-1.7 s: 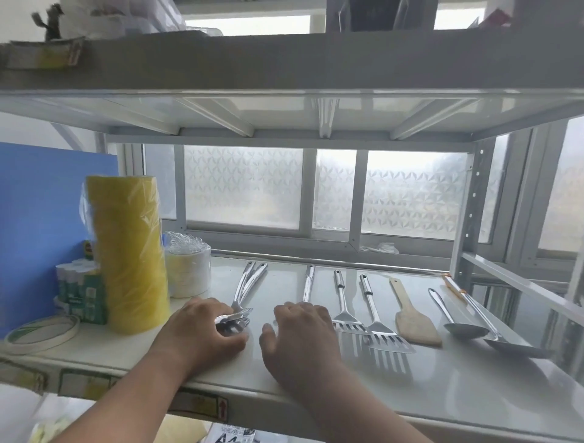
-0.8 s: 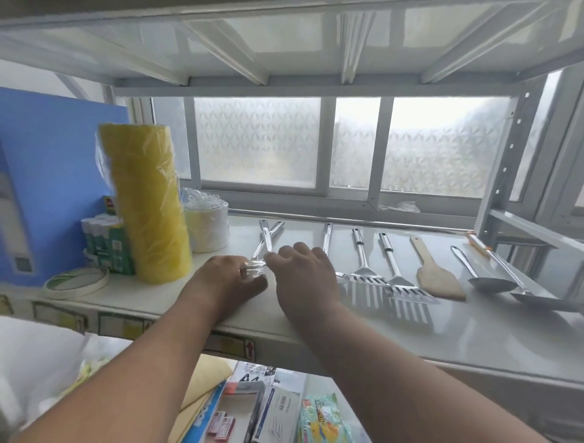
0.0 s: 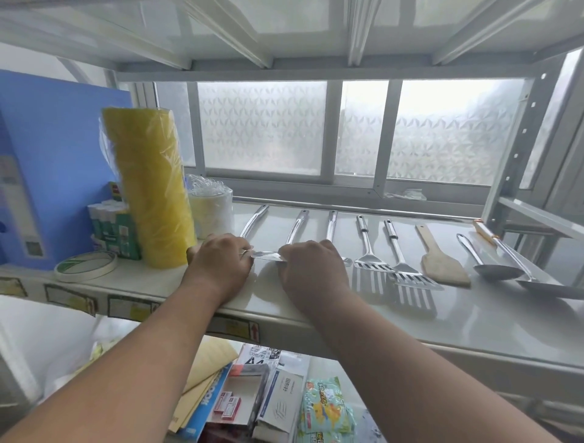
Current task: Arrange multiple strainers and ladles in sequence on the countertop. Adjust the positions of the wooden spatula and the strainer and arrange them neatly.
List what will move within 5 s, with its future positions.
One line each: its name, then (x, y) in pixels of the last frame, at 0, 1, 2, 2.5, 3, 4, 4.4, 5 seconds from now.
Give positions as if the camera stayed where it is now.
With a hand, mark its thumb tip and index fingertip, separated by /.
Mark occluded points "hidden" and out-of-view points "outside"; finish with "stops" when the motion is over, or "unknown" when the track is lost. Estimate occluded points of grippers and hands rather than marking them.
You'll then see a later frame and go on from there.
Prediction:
solid steel spatula: (245, 231) (249, 234) (251, 234) (252, 232) (304, 213) stops
steel ladle with orange-trimmed handle: (516, 259) (516, 259) (516, 259) (516, 259) (523, 256) (422, 217) (438, 193) (507, 186)
left hand: (252, 247)/(251, 249) (270, 257)/(264, 254) (269, 256)/(271, 258) (268, 255)/(268, 245) (412, 274)/(407, 254) (325, 196)/(344, 201) (428, 242)/(417, 242) (518, 228)/(504, 237)
right hand: (286, 263)/(288, 271) (286, 269)/(288, 258) (309, 271)/(297, 272) (292, 271)/(285, 250) (531, 288)/(535, 274) (531, 253)/(540, 255) (520, 250)/(509, 226) (527, 242)/(520, 224)

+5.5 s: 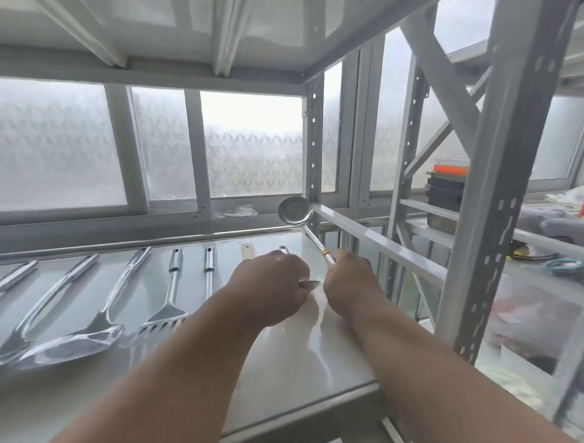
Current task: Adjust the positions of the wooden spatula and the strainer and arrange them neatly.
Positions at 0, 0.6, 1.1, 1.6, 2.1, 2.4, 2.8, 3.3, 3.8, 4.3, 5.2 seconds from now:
steel ladle with orange-trimmed handle: (316, 241) (313, 264) (317, 264) (316, 265) (316, 266) (316, 267) (315, 268) (312, 270) (303, 268) (291, 265) (291, 265)
small all-steel ladle: (308, 284) (296, 279) (297, 279) (297, 280) (297, 281) (297, 280) (297, 280) (297, 280) (285, 222) (298, 222) (292, 200)
left hand: (310, 284)/(302, 289) (296, 275)/(277, 295) (294, 278)/(280, 295) (294, 278)/(278, 295) (295, 277)/(277, 296) (295, 278)/(277, 296) (291, 281)/(276, 297) (289, 282)/(276, 297) (285, 242)/(279, 253) (255, 212)/(269, 217) (206, 184)/(246, 194)
right hand: (338, 267)/(333, 269) (333, 279)/(336, 279) (335, 273)/(342, 280) (335, 273)/(345, 278) (336, 273)/(346, 280) (337, 274)/(347, 281) (336, 273)/(347, 280) (337, 275)/(347, 282) (330, 264)/(345, 265) (330, 256)/(341, 223) (332, 236)/(336, 243)

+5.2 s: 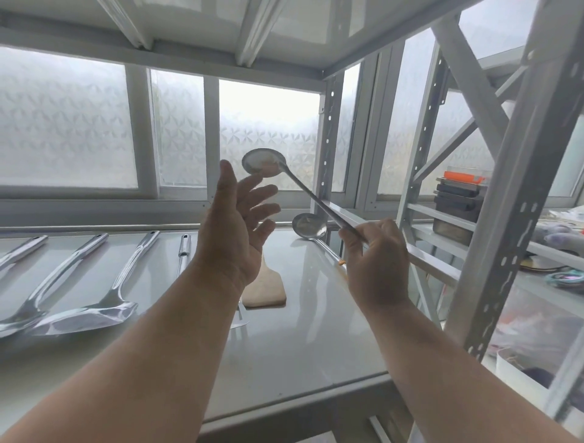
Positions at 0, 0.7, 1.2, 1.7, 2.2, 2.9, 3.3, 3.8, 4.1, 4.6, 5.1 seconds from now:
small all-steel ladle: (308, 192) (299, 247) (293, 264) (292, 246) (298, 251) (307, 250) (308, 250) (310, 251) (310, 250) (306, 241) (304, 237)
wooden spatula: (265, 277) (252, 241) (251, 242) (252, 241) (248, 243) (250, 242) (251, 241) (251, 242) (251, 241) (251, 241) (260, 225)
left hand: (229, 167)/(267, 180) (277, 280)/(267, 282) (275, 281)/(266, 279) (273, 285)/(270, 277) (275, 287)/(266, 283) (273, 284)/(264, 282) (271, 285)/(262, 281) (269, 284)/(263, 283) (270, 284)/(264, 282) (284, 279)/(264, 275) (248, 229)/(245, 225)
right hand: (347, 230)/(350, 238) (316, 265)/(314, 253) (300, 289)/(305, 298) (294, 280)/(295, 267) (312, 269)/(306, 265) (325, 268)/(317, 264) (324, 267)/(317, 262) (322, 271)/(317, 264) (318, 271)/(316, 263) (309, 267)/(310, 256) (308, 266)/(297, 261)

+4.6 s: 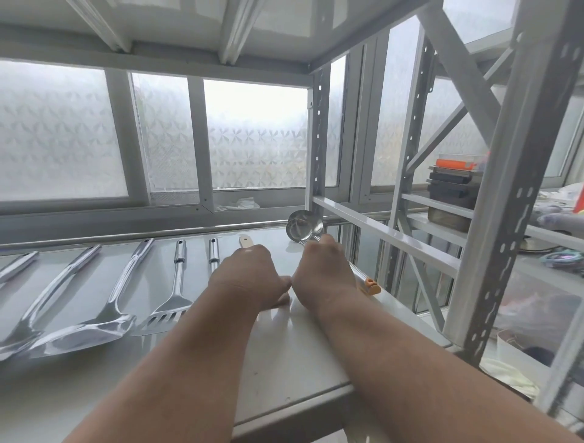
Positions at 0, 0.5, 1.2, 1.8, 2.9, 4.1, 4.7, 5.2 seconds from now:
small all-steel ladle: (304, 239) (300, 233) (308, 247) (306, 250) (306, 250) (288, 243) stops
wooden spatula: (247, 243) (256, 227) (245, 192) (249, 193) (254, 196) (215, 223) (264, 254) (251, 258)
slotted steel turner: (214, 264) (214, 264) (214, 264) (214, 264) (214, 264) (214, 264) (214, 264) (231, 316)
left hand: (284, 279)/(264, 276) (244, 231)/(240, 227) (224, 211)/(217, 203) (226, 213)/(220, 204) (232, 214)/(227, 205) (174, 189)/(170, 183) (262, 267)/(259, 251) (258, 283)/(265, 289)
right hand: (308, 265)/(308, 254) (307, 264)/(296, 259) (323, 269)/(318, 264) (321, 272)/(313, 275) (321, 270)/(314, 266) (257, 261)/(257, 242) (271, 275)/(270, 253) (262, 293)/(256, 289)

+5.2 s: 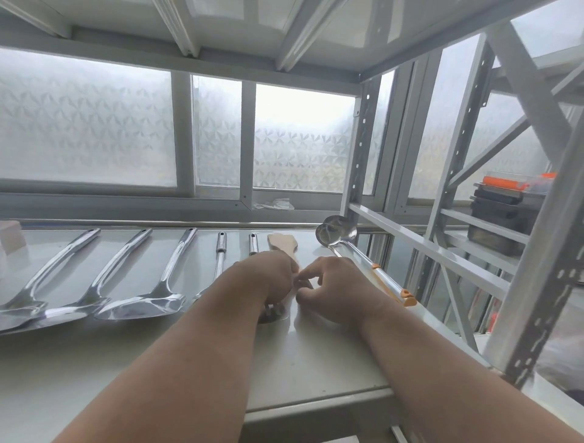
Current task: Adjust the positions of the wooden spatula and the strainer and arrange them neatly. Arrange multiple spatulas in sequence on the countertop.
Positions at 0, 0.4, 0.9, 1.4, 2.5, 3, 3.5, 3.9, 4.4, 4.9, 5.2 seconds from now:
wooden spatula: (292, 257) (301, 257) (314, 257) (317, 257) (322, 254) (315, 256) stops
slotted steel turner: (269, 309) (269, 308) (275, 309) (281, 310) (273, 301) (274, 237) (296, 222) (283, 212) (307, 210) (314, 219) (306, 209)
left hand: (294, 281)/(300, 288) (295, 272)/(294, 273) (306, 266)/(312, 274) (316, 268)/(323, 274) (272, 275)/(265, 268) (278, 228)/(276, 244) (306, 214)/(282, 209) (293, 206)/(290, 210) (271, 195)/(275, 207) (234, 196)/(234, 210) (236, 205)/(235, 214)
right hand: (300, 291)/(293, 286) (308, 281)/(311, 295) (313, 279)/(326, 282) (320, 275)/(325, 275) (330, 262)/(327, 263) (328, 260)/(317, 248) (309, 258)/(317, 217) (290, 271)/(299, 237) (364, 219)/(349, 225) (381, 216)/(360, 229) (349, 224)/(348, 224)

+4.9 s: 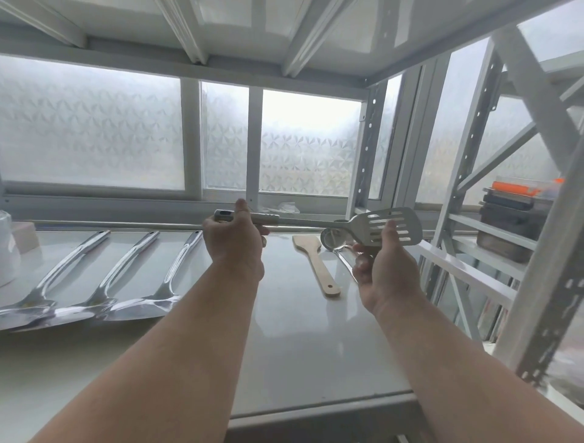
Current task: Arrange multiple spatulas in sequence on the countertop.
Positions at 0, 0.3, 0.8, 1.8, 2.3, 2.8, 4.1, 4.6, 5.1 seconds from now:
slotted steel turner: (318, 224) (310, 213) (293, 208) (304, 221) (283, 253) (288, 262) (284, 253) (288, 254) (286, 267)
left hand: (238, 200)/(239, 213) (240, 209)/(240, 217) (291, 228)/(286, 218) (305, 247)/(302, 235) (293, 271)/(291, 269) (290, 280)/(290, 274) (283, 285)/(293, 284) (286, 285)/(296, 285) (261, 252)/(277, 248)
right hand: (385, 221)/(364, 234) (353, 229)/(351, 229) (329, 241)/(318, 238) (301, 269)/(308, 250) (303, 286)/(295, 279) (299, 292)/(291, 293) (289, 304)/(291, 299) (282, 300)/(290, 297) (290, 293)/(293, 284)

